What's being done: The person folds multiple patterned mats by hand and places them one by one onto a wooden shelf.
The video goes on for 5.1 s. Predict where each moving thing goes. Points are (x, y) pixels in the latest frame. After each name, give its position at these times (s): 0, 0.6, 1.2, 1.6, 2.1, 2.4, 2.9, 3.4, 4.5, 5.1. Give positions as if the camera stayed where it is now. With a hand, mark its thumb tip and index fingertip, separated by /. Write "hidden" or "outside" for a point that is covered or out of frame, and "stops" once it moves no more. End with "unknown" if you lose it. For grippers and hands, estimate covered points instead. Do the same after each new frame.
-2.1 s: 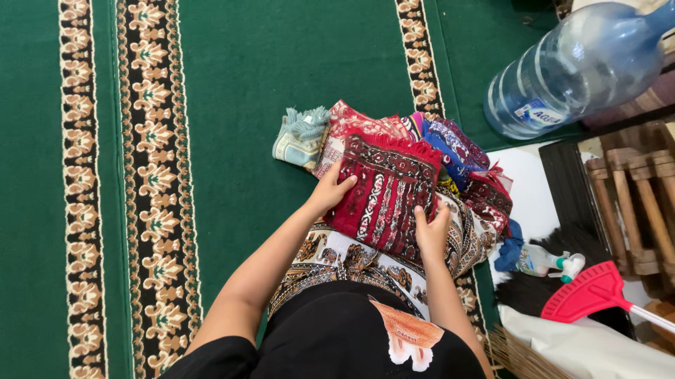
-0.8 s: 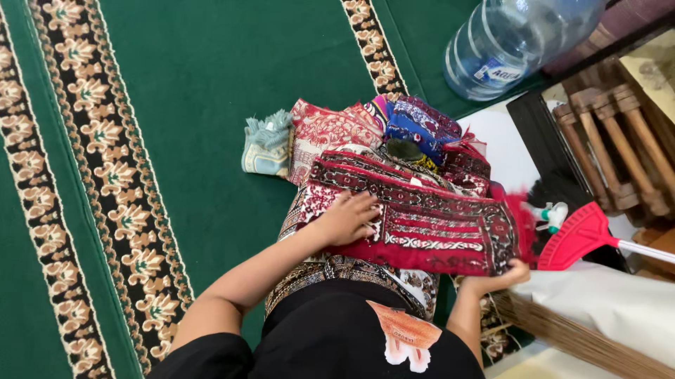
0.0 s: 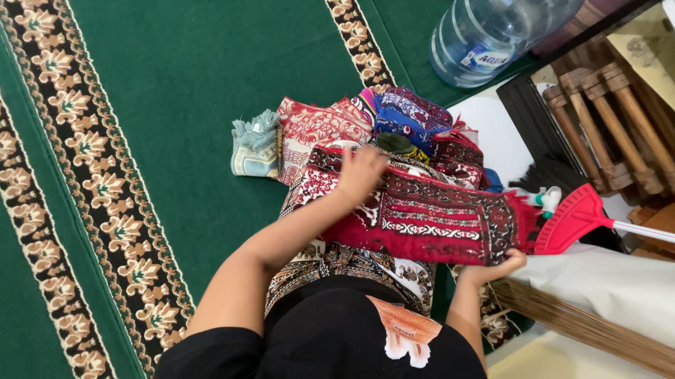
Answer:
red patterned fringed mat: (417, 213) (354, 194) (366, 204) (406, 201) (529, 138) outside outside outside outside outside
left hand: (379, 180)/(385, 157) (311, 192)/(327, 188) (345, 216)/(339, 193) (378, 194)/(395, 167) (487, 109)/(505, 75) outside unknown
right hand: (493, 241)/(507, 251) (369, 201)/(362, 200) (384, 197)/(392, 171) (446, 211)/(458, 174) (596, 164)/(596, 149) outside unknown

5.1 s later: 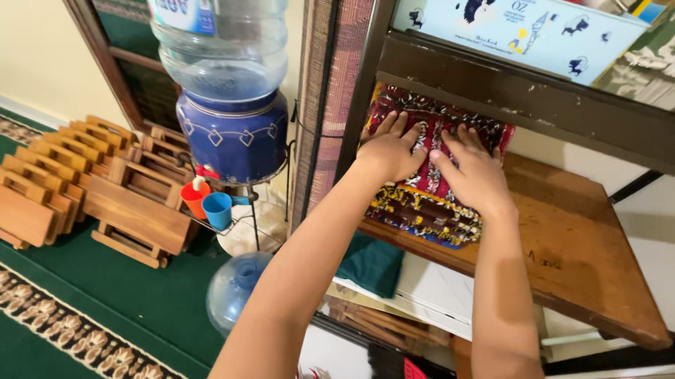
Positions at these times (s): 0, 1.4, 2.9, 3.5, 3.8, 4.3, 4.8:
left hand: (423, 149)/(417, 122) outside outside outside outside outside outside
right hand: (434, 157)/(445, 133) outside outside outside outside outside outside

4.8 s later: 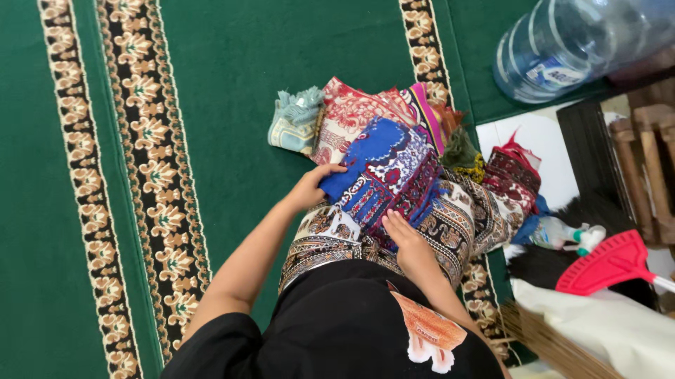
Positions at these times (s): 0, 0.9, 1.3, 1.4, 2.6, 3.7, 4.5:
blue and maroon patterned mat: (382, 177) (405, 183) (404, 188) (406, 192) outside hidden hidden
left hand: (324, 191)/(343, 171) (361, 193)/(362, 159) (369, 185)/(356, 174) (375, 188)/(360, 178) unknown
right hand: (406, 244)/(385, 217) (422, 204)/(426, 197) (429, 227)/(431, 223) (433, 221)/(440, 216) outside unknown

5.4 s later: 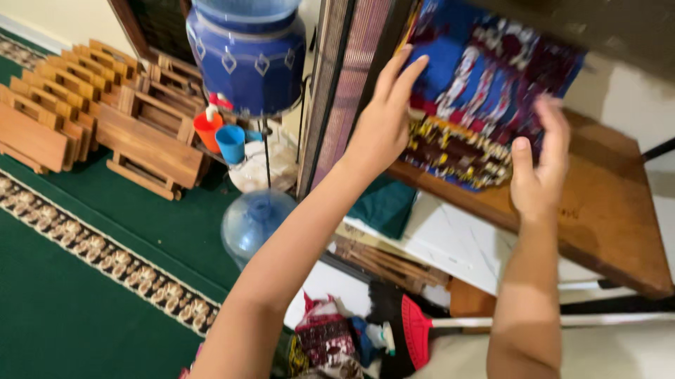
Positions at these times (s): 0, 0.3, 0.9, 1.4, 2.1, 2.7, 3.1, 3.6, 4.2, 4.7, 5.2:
blue and maroon patterned mat: (490, 74) (515, 93) hidden hidden hidden hidden hidden hidden hidden hidden hidden
red patterned fringed mat: (325, 335) (325, 335) (325, 335) (313, 308) (294, 336) outside outside outside outside outside outside
left hand: (394, 112)/(416, 73) (293, 236)/(295, 218) (228, 371)/(224, 358) (271, 374)/(271, 361) (289, 355)/(276, 335) outside outside outside outside outside/(216, 368) outside
right hand: (505, 143)/(520, 112) (458, 216)/(491, 199) (347, 319)/(345, 308) (336, 304)/(353, 299) (331, 303)/(334, 291) (303, 329)/(300, 309) outside/(292, 377) outside/(287, 368) (326, 328)/(325, 324) (283, 328)/(278, 295) (305, 369)/(296, 354)

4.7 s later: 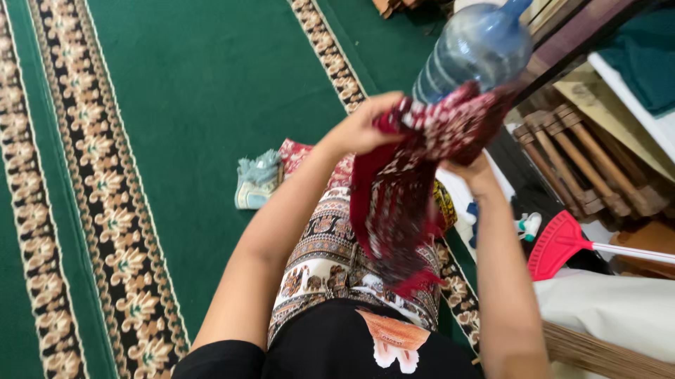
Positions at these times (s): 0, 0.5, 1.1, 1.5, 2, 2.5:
red patterned fringed mat: (411, 174) (400, 177) (368, 215) (369, 212) (367, 224) (359, 223)
left hand: (406, 138)/(418, 113) (347, 194)/(345, 194) (372, 273)/(377, 255) (355, 253)/(360, 252) (353, 213)/(341, 203) (356, 196)/(356, 193)
right hand: (439, 165)/(450, 135) (441, 205)/(437, 192) (399, 218)/(410, 209) (388, 204)/(396, 194) (406, 229)/(421, 222) (391, 222)/(409, 214)

